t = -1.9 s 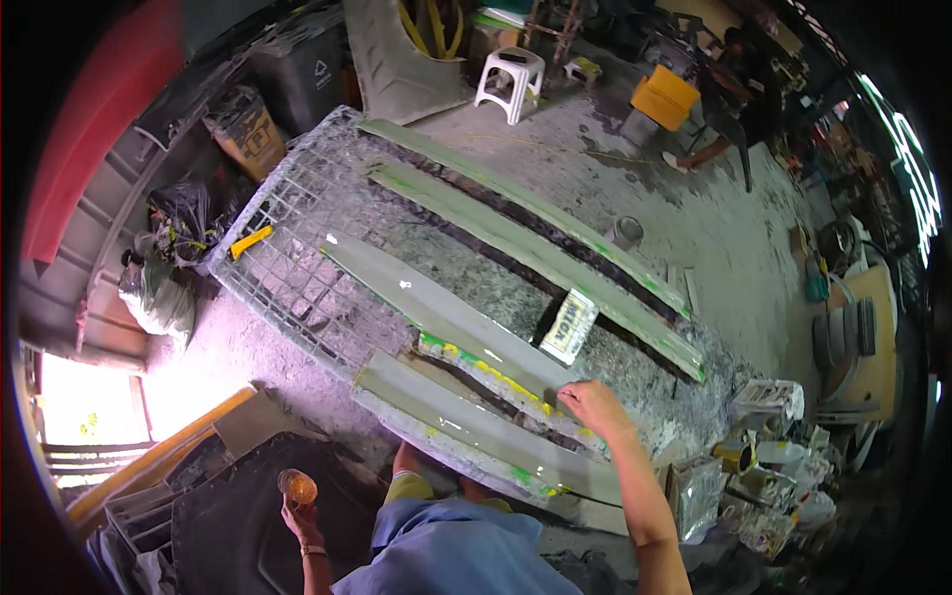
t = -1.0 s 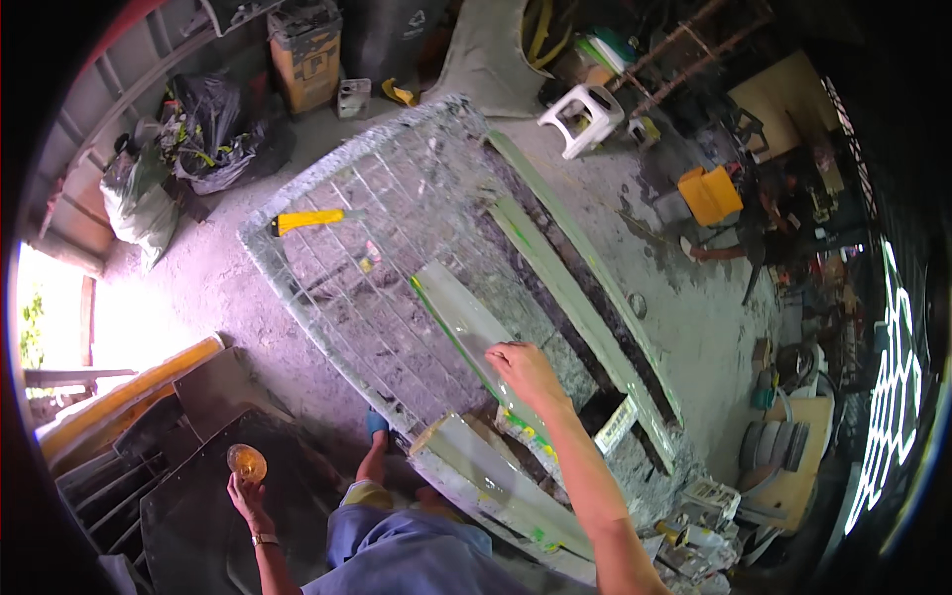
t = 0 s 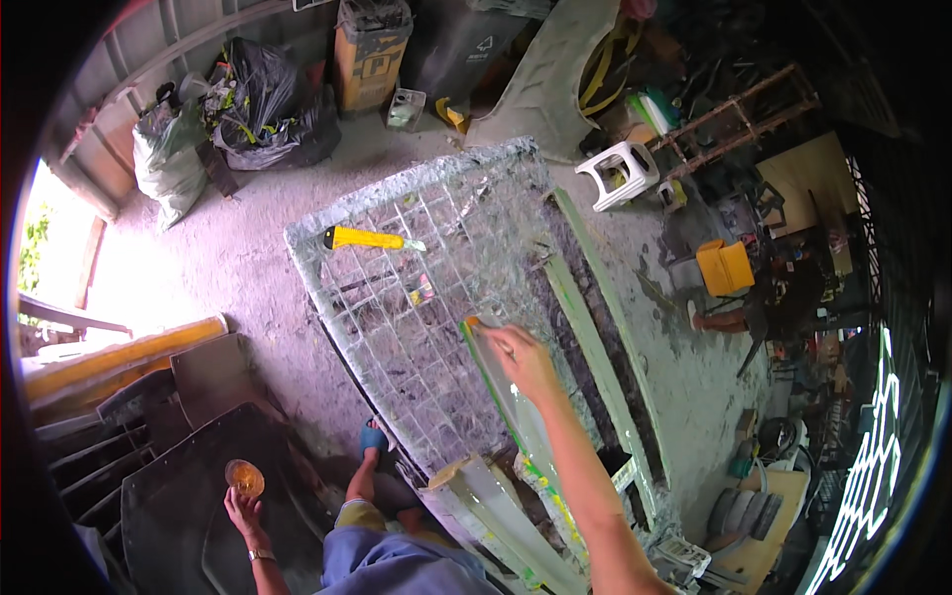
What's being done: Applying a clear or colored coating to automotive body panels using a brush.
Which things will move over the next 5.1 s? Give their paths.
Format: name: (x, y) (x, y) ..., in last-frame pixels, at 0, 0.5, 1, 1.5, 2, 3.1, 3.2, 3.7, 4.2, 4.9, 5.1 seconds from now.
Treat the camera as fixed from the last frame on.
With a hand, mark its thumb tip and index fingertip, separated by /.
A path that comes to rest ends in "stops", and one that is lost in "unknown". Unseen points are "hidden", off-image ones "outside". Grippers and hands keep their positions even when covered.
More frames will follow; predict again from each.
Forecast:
clear plastic cup of amber coating: (244, 479) (252, 468) (265, 481) (265, 476) (259, 478) (264, 474) (264, 474) (274, 470) (271, 474) (272, 471) (263, 471)
small paintbrush with orange bristles: (488, 333) (513, 413) (471, 342) (529, 446) (474, 346) (477, 350) (473, 343) (465, 322) (452, 321) (454, 323) (476, 346)
left hand: (231, 492)/(232, 485) (238, 481)/(239, 474) (252, 497)/(252, 489) (252, 492)/(252, 483) (248, 495)/(248, 486) (251, 491)/(251, 483) (250, 492)/(251, 484) (261, 488)/(259, 477) (258, 489)/(257, 477) stops
right hand: (494, 344)/(492, 333) (514, 410)/(521, 409) (481, 364)/(477, 355) (524, 464)/(528, 455) (466, 337)/(479, 337) (479, 374)/(477, 364) (475, 360)/(479, 352) (450, 314)/(461, 310) (451, 316)/(456, 311) (464, 342)/(465, 333) (488, 378)/(487, 370)

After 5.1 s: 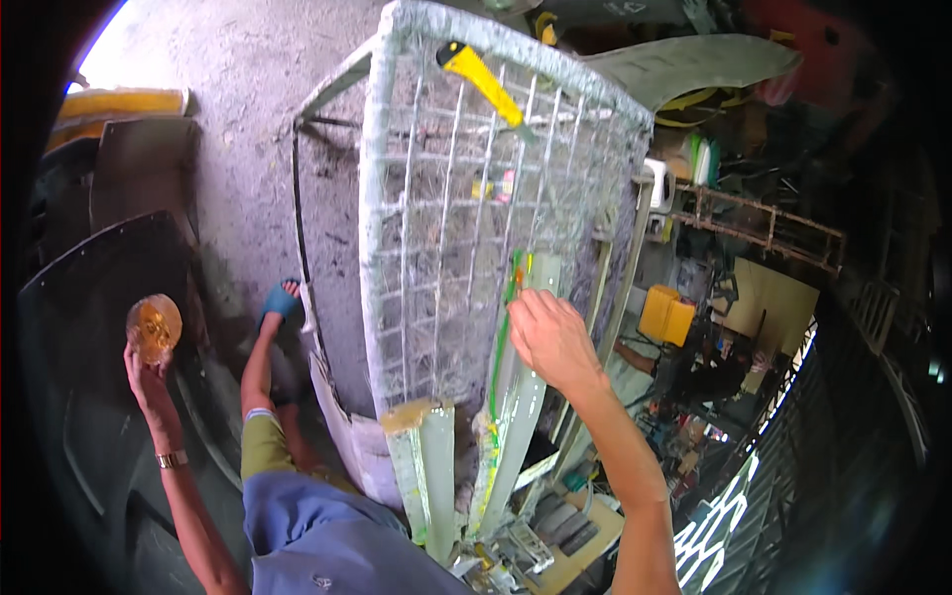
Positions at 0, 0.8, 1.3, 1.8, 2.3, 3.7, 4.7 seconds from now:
clear plastic cup of amber coating: (153, 326) (159, 332) (368, 373) (449, 388) (363, 361) (356, 357) (414, 376)
small paintbrush with orange bristles: (519, 287) (515, 426) (515, 427) (530, 393) (497, 390) (530, 382) (490, 445)
left hand: (134, 357)/(137, 332) (138, 361)/(142, 335) (341, 407)/(306, 325) (431, 432)/(405, 347) (343, 402)/(300, 317) (334, 392)/(301, 303) (389, 393)/(390, 308)
right hand: (514, 329)/(519, 320) (520, 431)/(518, 426) (558, 417)/(539, 418) (564, 403)/(546, 395) (499, 424)/(501, 404) (524, 410)/(529, 392) (480, 459)/(491, 449)

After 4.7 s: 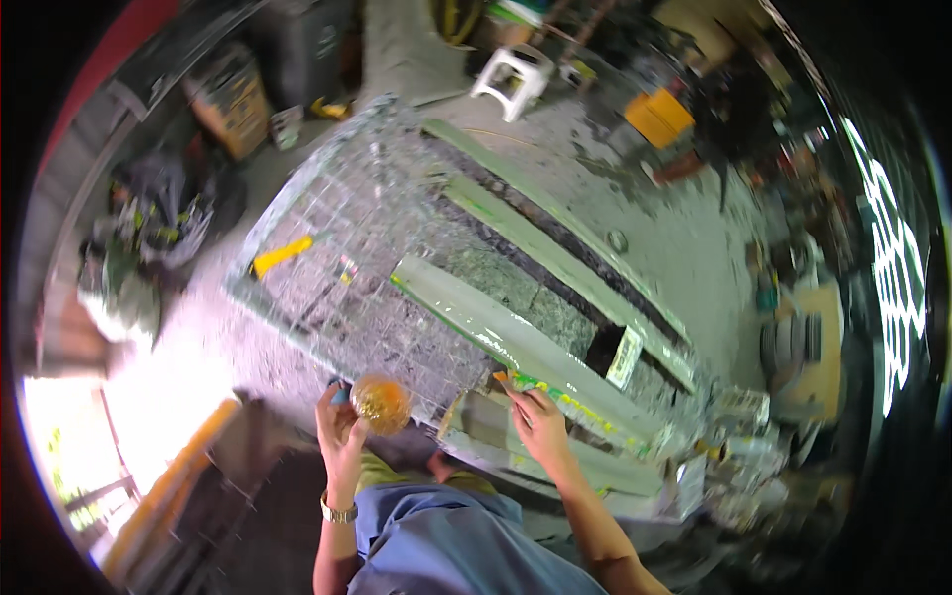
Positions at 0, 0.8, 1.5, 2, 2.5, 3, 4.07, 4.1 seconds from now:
clear plastic cup of amber coating: (379, 403) (315, 335) (379, 350) (310, 331) (263, 251) (226, 201) (220, 72) (229, 63)
small paintbrush with orange bristles: (510, 391) (492, 376) (414, 397) (517, 370) (449, 327) (320, 270) (246, 111) (252, 106)
left hand: (366, 422)/(336, 387) (291, 360)/(283, 324) (352, 377)/(340, 324) (275, 348)/(264, 309) (245, 290)/(250, 249) (221, 247)/(226, 215) (209, 94)/(225, 96) (217, 85)/(233, 88)
right hand: (515, 406)/(513, 393) (470, 384)/(484, 369) (440, 410)/(429, 400) (509, 374)/(520, 364) (434, 334)/(450, 324) (329, 289)/(335, 277) (250, 123)/(250, 121) (255, 120)/(255, 118)

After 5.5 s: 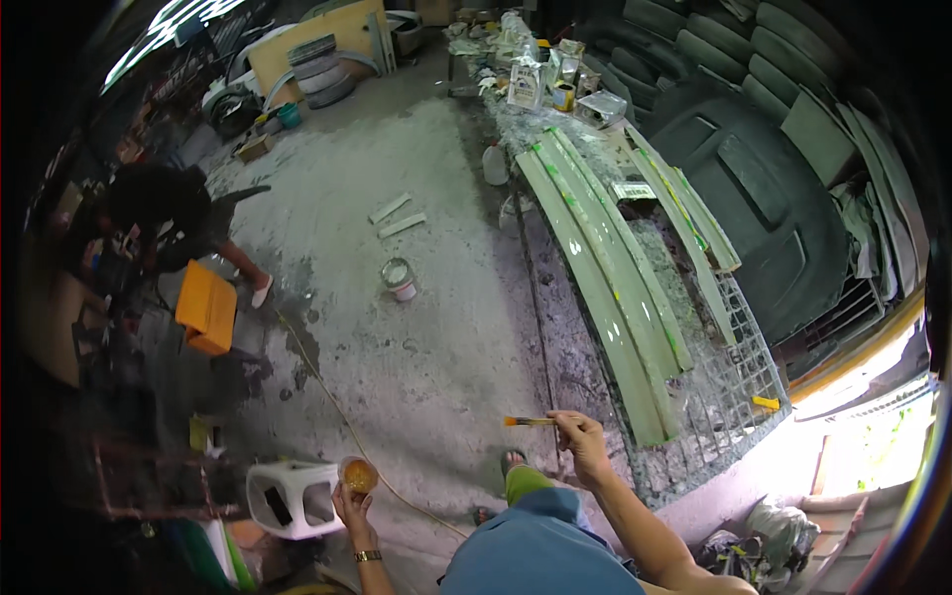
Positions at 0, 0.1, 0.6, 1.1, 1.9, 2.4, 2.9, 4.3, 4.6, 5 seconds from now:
clear plastic cup of amber coating: (357, 476) (356, 442) (346, 368) (370, 198) (528, 122) (528, 109) (528, 109) hidden hidden hidden
small paintbrush with orange bristles: (535, 421) (537, 402) (431, 185) (450, 123) (546, 86) (532, 59) (493, 46) (493, 75) (488, 87) (495, 93)
left hand: (345, 487)/(344, 482) (340, 454)/(342, 452) (330, 370)/(332, 382) (363, 201)/(358, 210) (530, 126)/(531, 131) (487, 95)/(490, 101) (373, 111)/(370, 108) (430, 83)/(430, 87) (419, 103)/(419, 106) (433, 98)/(434, 102)
right hand: (562, 418)/(550, 419) (563, 395)/(551, 397) (450, 187)/(442, 191) (463, 122)/(460, 125) (546, 86)/(548, 88) (529, 56)/(533, 60) (495, 45)/(496, 47) (489, 73)/(493, 77) (483, 87)/(487, 88) (490, 93)/(491, 94)

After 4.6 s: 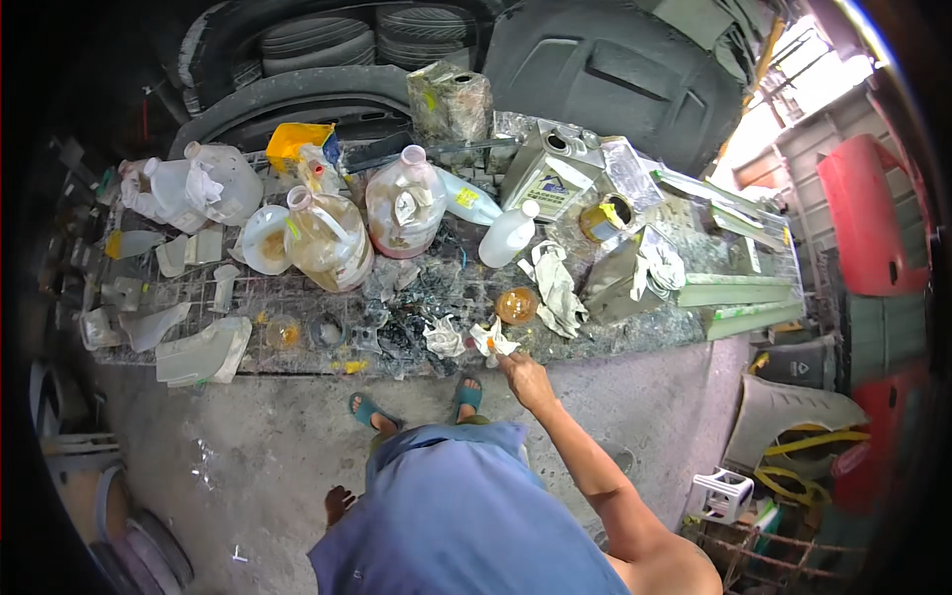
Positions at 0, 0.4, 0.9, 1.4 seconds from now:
small paintbrush with orange bristles: (500, 354) (508, 341) (512, 349) (531, 341)
left hand: (343, 479)/(345, 479) (389, 463)/(387, 459) (498, 376)/(501, 380) (500, 357)/(494, 359)
right hand: (511, 368)/(506, 357) (510, 351)/(509, 350) (526, 347)/(526, 347) (549, 347)/(545, 345)

